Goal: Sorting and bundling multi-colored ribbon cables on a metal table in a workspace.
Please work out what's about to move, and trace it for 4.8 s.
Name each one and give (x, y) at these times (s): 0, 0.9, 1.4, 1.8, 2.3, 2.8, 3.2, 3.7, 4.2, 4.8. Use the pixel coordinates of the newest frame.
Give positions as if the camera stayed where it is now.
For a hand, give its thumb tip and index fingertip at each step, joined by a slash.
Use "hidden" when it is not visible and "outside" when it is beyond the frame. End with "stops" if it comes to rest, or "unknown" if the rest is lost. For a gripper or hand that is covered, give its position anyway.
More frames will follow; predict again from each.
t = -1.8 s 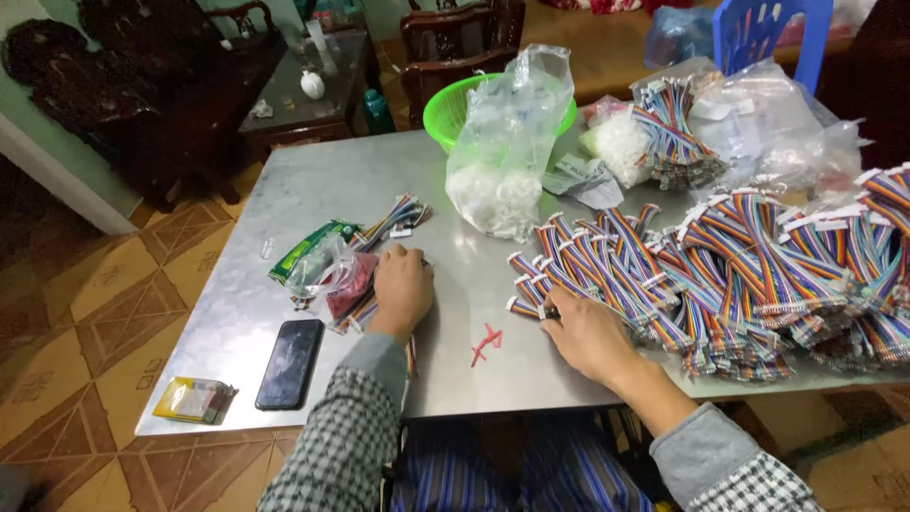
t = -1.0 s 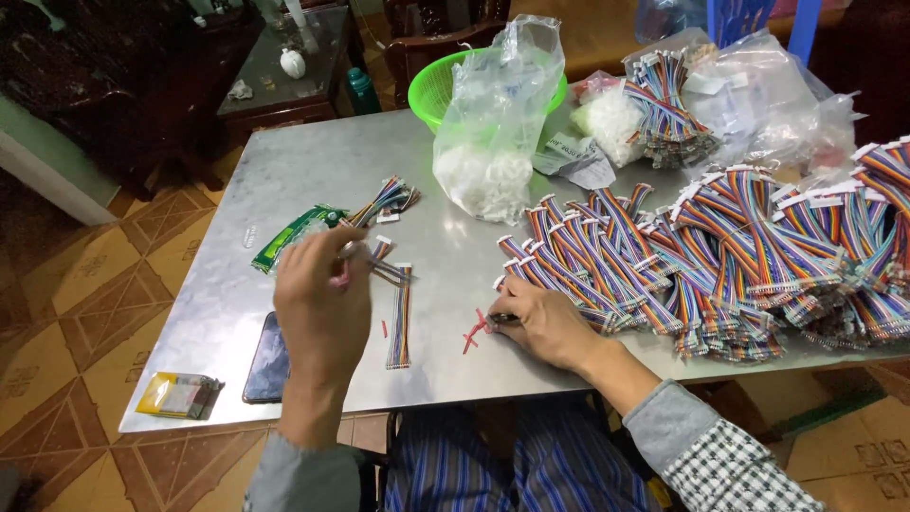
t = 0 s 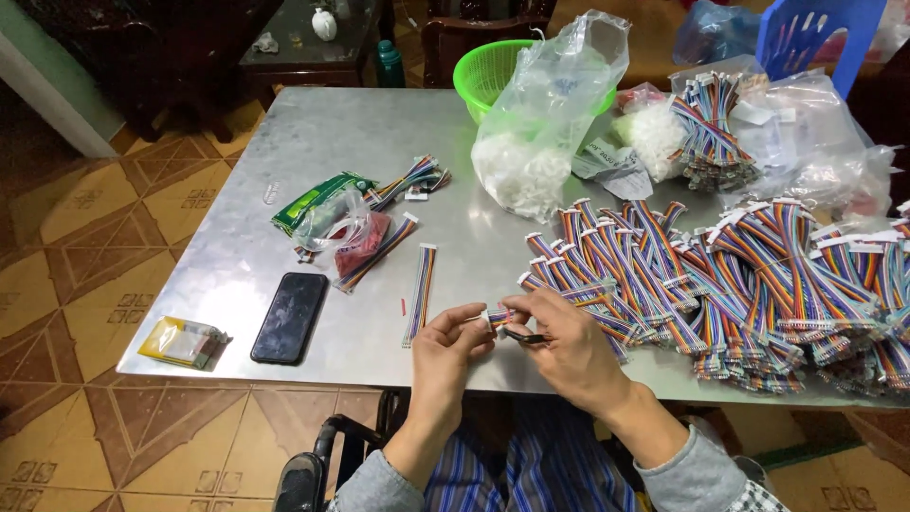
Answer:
rainbow ribbon cable: (547, 303) (550, 306) (551, 306) (547, 302) (543, 299) (545, 296) (541, 329) (543, 374) (536, 373) (563, 283)
rainbow ribbon cable: (421, 294) (421, 294) (421, 294) (421, 294) (421, 294) (421, 294) (421, 294) (421, 294) (421, 294) (428, 243)
small black tool: (526, 337) (524, 326) (514, 328) (514, 325) (522, 325) (531, 325) (538, 325) (534, 337) (531, 337) (521, 319)
left hand: (486, 320)/(485, 308) (493, 326)/(494, 314) (499, 331)/(499, 318) (491, 326)/(491, 313) (491, 324)/(492, 315) (477, 319)/(477, 309) (490, 320)/(497, 316) (481, 316)/(474, 343) (469, 309)/(475, 339) (433, 255)/(424, 240)
right hand: (510, 328)/(501, 300) (516, 327)/(526, 338) (510, 331)/(528, 344) (506, 325)/(529, 340) (500, 332)/(509, 341) (497, 345)/(506, 297) (521, 335)/(537, 346) (507, 351)/(542, 360) (509, 354)/(524, 364) (564, 302)/(580, 276)

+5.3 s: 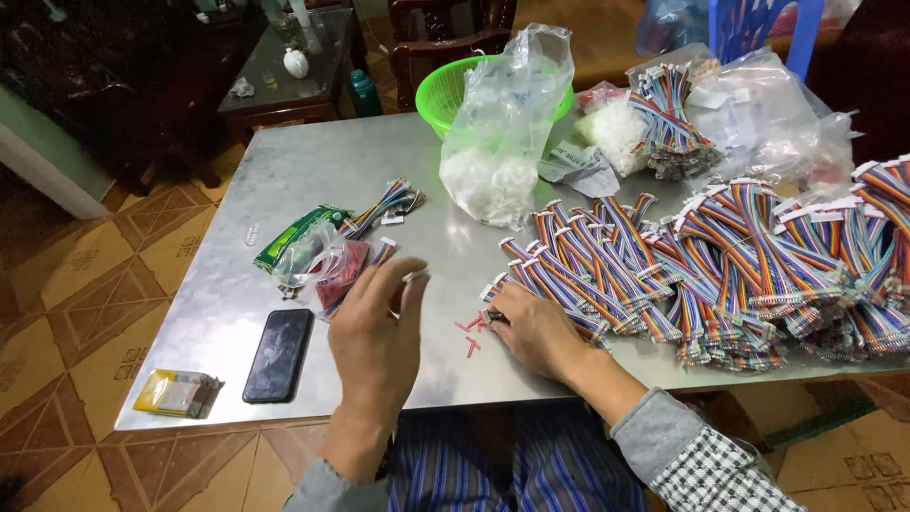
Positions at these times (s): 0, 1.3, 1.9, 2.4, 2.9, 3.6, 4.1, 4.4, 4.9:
rainbow ribbon cable: hidden (474, 338) (524, 315) (525, 307) (519, 311) (568, 375) (602, 373) (603, 365) hidden
small black tool: (496, 317) (495, 340) (497, 339) (496, 339) (525, 340) (567, 342) (591, 329) (582, 321) (529, 342)
small clear bag of red pieces: (323, 266) (323, 266) (323, 266) (323, 266) (323, 266) (323, 266) (323, 266) (323, 266) (349, 261)
left hand: (424, 275)/(424, 265) (466, 340)/(472, 325) (473, 342)/(478, 328) (470, 338)/(474, 328) (464, 337)/(466, 328) (458, 295)/(459, 295) (401, 262)/(399, 249) (403, 260)/(412, 240) (316, 259)/(305, 239)
right hand: (494, 327)/(492, 318) (471, 349)/(462, 326) (490, 340)/(509, 352) (492, 340)/(511, 351) (479, 353)/(482, 336) (538, 361)/(555, 372) (546, 342)/(570, 352) (553, 333)/(573, 347) (512, 364)/(518, 339)

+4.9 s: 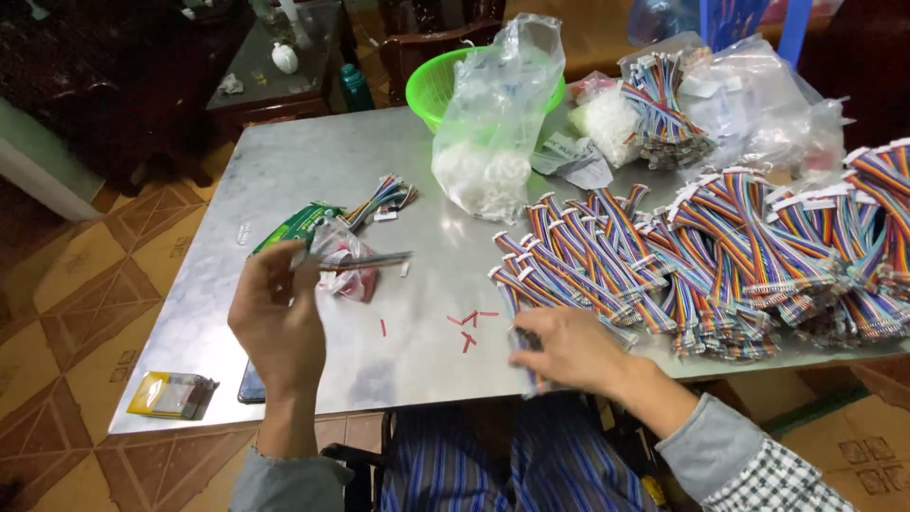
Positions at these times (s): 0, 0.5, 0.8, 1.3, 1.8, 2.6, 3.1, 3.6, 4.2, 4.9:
rainbow ribbon cable: (358, 262) (396, 291) (412, 304) (454, 294) (516, 306) (514, 310) (524, 306) (511, 303) (503, 326) (546, 371)
small black tool: (526, 338) (491, 309) (493, 303) (514, 307) (487, 334) (478, 346) (476, 344) (475, 342) (491, 335) (516, 330)
left hand: (309, 260)/(297, 241) (344, 287)/(332, 282) (360, 311)/(355, 311) (399, 315)/(398, 303) (454, 334)/(457, 320) (462, 336)/(465, 324) (472, 341)/(473, 331) (461, 333)/(466, 325) (457, 334)/(461, 323) (436, 326)/(435, 325)
right hand: (509, 362)/(515, 335) (486, 318)/(485, 309) (492, 309)/(492, 306) (499, 320)/(492, 300) (485, 338)/(469, 309) (468, 354)/(448, 316) (483, 341)/(502, 352) (480, 340)/(496, 351) (492, 333)/(495, 327) (502, 347)/(511, 360)

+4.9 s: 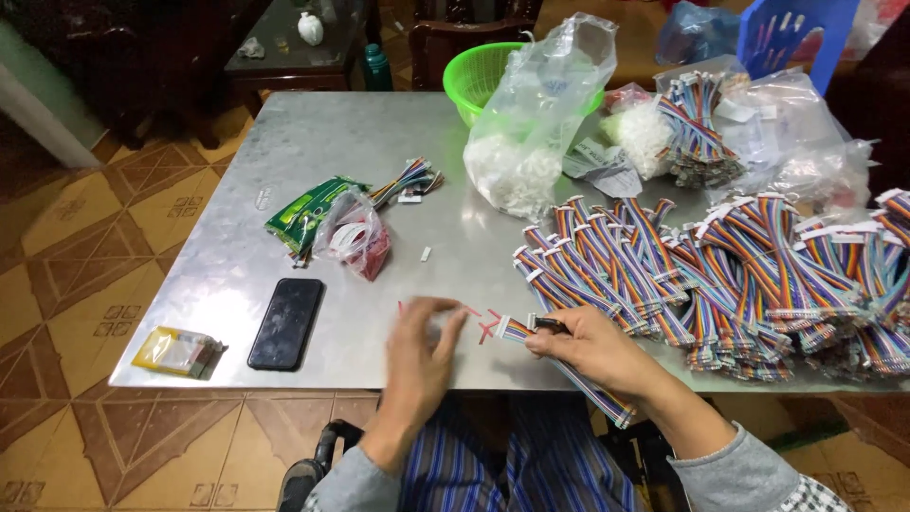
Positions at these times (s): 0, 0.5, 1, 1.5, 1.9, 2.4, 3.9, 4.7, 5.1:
small black tool: (550, 324) (643, 239) (726, 416) (730, 447) (746, 446) (739, 450) (407, 292) stops
bundle of rainbow ribbon cables: (601, 270) (601, 270) (601, 270) (601, 270) (601, 270) (601, 270) (601, 270) (555, 276) (553, 277)
left hand: (465, 312)/(463, 311) (484, 334)/(512, 297) (474, 330)/(476, 328) (443, 290)/(453, 286) (343, 219)/(354, 208) (449, 365)/(466, 333) (445, 345)/(401, 287) (557, 304)/(502, 268) (549, 308)/(503, 268)
right hand: (527, 340)/(533, 355) (604, 253)/(618, 237) (696, 420)/(693, 401) (696, 444)/(688, 435) (707, 433)/(713, 428) (708, 450)/(704, 434) (455, 282)/(463, 248) (567, 290)/(579, 253) (624, 263)/(623, 255)

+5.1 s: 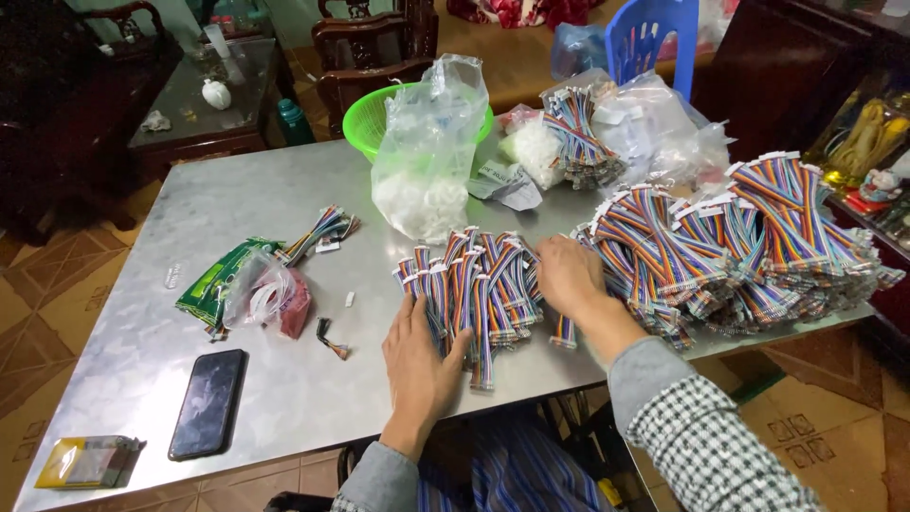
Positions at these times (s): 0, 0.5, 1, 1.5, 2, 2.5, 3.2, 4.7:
bundle of rainbow ribbon cables: (472, 296) (470, 293) (468, 293) (484, 292) (490, 288) (483, 294) (473, 293) (472, 289)
left hand: (469, 327)/(423, 297) (482, 287)/(413, 270) (484, 306)/(404, 257) (485, 312)/(450, 293) (506, 290)/(455, 269) (525, 286)/(475, 280) (520, 288)/(478, 277) (507, 283)/(482, 269)
right hand: (541, 268)/(539, 261) (509, 300)/(515, 288) (546, 301)/(566, 299) (525, 279)/(526, 285) (526, 271)/(531, 275) (492, 257)/(511, 275) (464, 262)/(493, 274) (451, 268)/(486, 270)

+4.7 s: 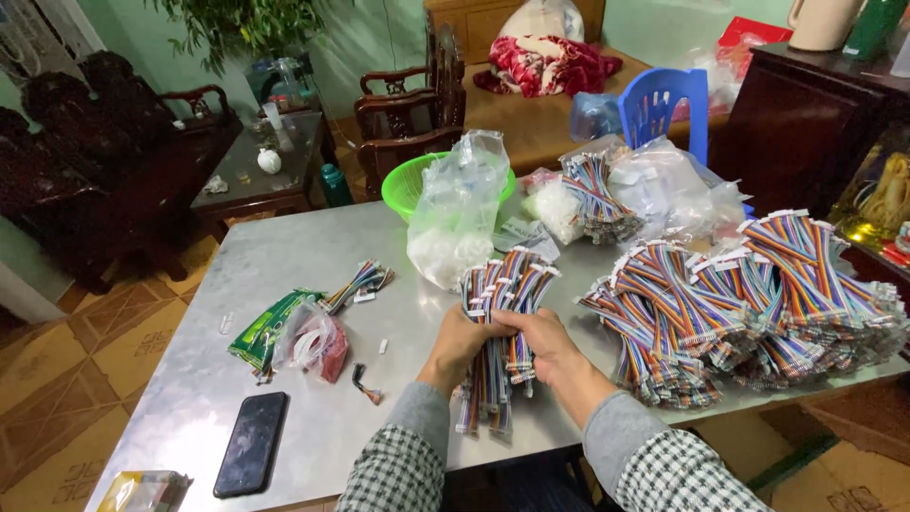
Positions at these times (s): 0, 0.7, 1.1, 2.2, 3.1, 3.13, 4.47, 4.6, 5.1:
bundle of rainbow ribbon cables: (498, 330) (482, 297) (485, 301) (485, 307) (477, 307) (475, 306) (466, 325) (465, 326) (431, 352)
left hand: (530, 325)/(507, 312) (504, 320)/(468, 288) (513, 327)/(471, 275) (536, 340)/(489, 285) (497, 321)/(470, 291) (496, 321)/(469, 291) (493, 324)/(471, 300) (497, 323)/(479, 304) (445, 335)/(443, 334)
right hand: (478, 310)/(511, 314) (469, 326)/(476, 298) (458, 340)/(474, 289) (498, 303)/(470, 304) (506, 292)/(473, 312) (509, 288)/(476, 312) (445, 296)/(440, 243) (433, 340)/(430, 284) (520, 309)/(516, 295)

